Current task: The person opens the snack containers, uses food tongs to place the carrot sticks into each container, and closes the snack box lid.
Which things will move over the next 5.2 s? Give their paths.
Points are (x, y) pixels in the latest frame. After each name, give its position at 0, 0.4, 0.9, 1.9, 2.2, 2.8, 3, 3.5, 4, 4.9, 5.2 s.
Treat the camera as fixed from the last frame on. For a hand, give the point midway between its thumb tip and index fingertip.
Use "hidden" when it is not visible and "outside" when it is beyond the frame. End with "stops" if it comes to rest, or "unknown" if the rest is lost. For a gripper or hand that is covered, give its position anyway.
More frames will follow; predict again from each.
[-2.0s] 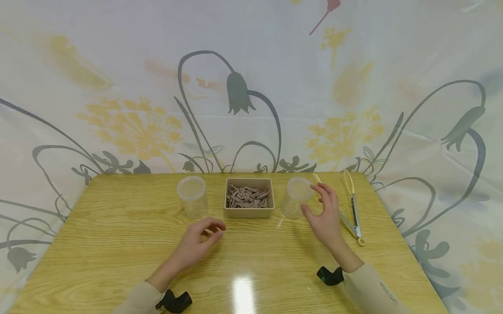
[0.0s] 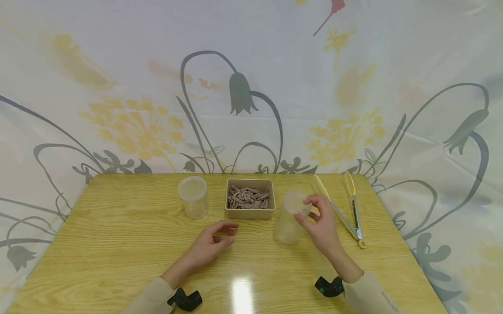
clear plastic jar: (291, 222) (273, 233) (258, 245) (243, 241) (244, 242) (242, 242) (241, 240) (240, 238) (239, 238) (241, 243) (239, 238)
clear round jar lid: (296, 203) (283, 212) (270, 222) (266, 231) (268, 232) (266, 232) (264, 230) (263, 231) (262, 230) (267, 231) (277, 227)
left hand: (239, 230) (246, 235) (251, 240) (244, 241) (246, 242) (246, 244) (243, 241) (241, 238) (239, 238) (236, 240) (235, 237)
right hand: (301, 209) (289, 219) (277, 228) (266, 226) (264, 222) (262, 225) (263, 224) (264, 223) (265, 226) (268, 229) (277, 223)

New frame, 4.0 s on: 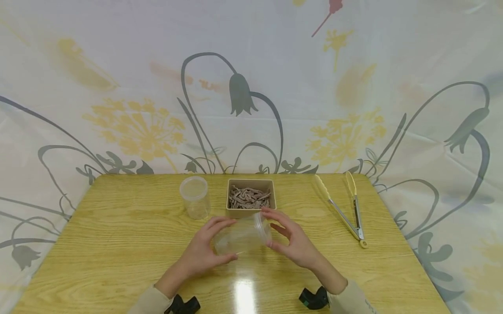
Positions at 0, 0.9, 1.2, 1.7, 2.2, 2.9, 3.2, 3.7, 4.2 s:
clear plastic jar: (240, 237) (243, 243) (240, 237) (247, 231) (254, 227) (265, 231) (266, 230) (267, 228) (270, 229)
clear round jar lid: (263, 229) (268, 230) (278, 226) (284, 229) (290, 229) (290, 231) (290, 234) stops
left hand: (240, 237) (237, 239) (236, 237) (245, 233) (253, 228) (264, 231) stops
right hand: (266, 226) (269, 229) (278, 223) (285, 225) (293, 224) (292, 228) stops

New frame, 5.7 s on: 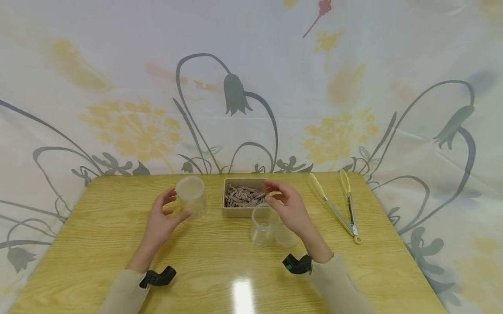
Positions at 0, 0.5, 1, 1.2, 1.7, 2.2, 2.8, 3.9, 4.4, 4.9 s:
clear plastic jar: (193, 200) (193, 199) (195, 201) (195, 203) (196, 216) (195, 221) (195, 228) stops
clear round jar lid: (189, 188) (190, 188) (193, 189) (195, 188) (202, 202) (208, 212) (209, 217) (210, 218) (211, 219) (214, 221)
left hand: (186, 200) (193, 196) (196, 197) (198, 198) (202, 211) (204, 220) (204, 224) (204, 225) stops
right hand: (266, 189) (240, 190) (222, 193) (218, 195) (211, 200) (206, 208) (209, 212) stops

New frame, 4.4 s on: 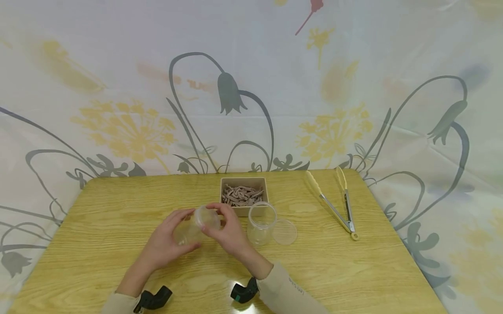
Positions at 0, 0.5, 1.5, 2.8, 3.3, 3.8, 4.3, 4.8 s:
clear plastic jar: (192, 228) (192, 230) (189, 243) (187, 227) (193, 228) (195, 228) stops
clear round jar lid: (207, 219) (210, 220) (208, 229) (220, 232) (220, 235) (223, 233) stops
left hand: (201, 226) (204, 227) (198, 233) (190, 220) (195, 221) (198, 223) (200, 224) (203, 225)
right hand: (206, 216) (206, 214) (207, 227) (217, 231) (218, 233) (218, 228) (215, 221) (236, 198)

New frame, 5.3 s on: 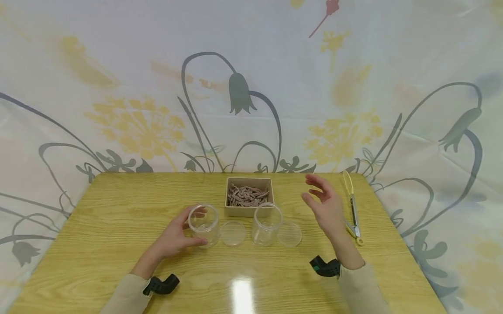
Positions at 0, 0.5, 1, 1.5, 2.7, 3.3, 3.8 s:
metal tongs with yellow tips: (351, 208) (351, 208) (351, 208) (340, 202) (334, 198) (311, 196) (295, 194)
right hand: (306, 183) (346, 188) (345, 197) (342, 197) (337, 197) (315, 195) (298, 194)

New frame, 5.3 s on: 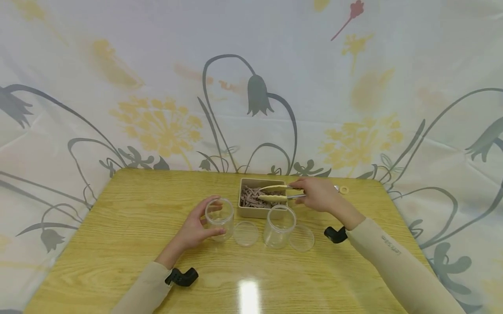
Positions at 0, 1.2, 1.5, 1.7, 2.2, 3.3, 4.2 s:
metal tongs with yellow tips: (293, 192) (295, 190) (295, 189) (296, 185) (300, 187) (288, 182) (259, 194)
small bunch of brownish snack sticks: hidden (261, 193) (258, 192) (258, 185) (266, 188) (250, 184) (226, 206)
right hand: (294, 194) (299, 190) (297, 191) (298, 187) (302, 188) (290, 183) (264, 191)

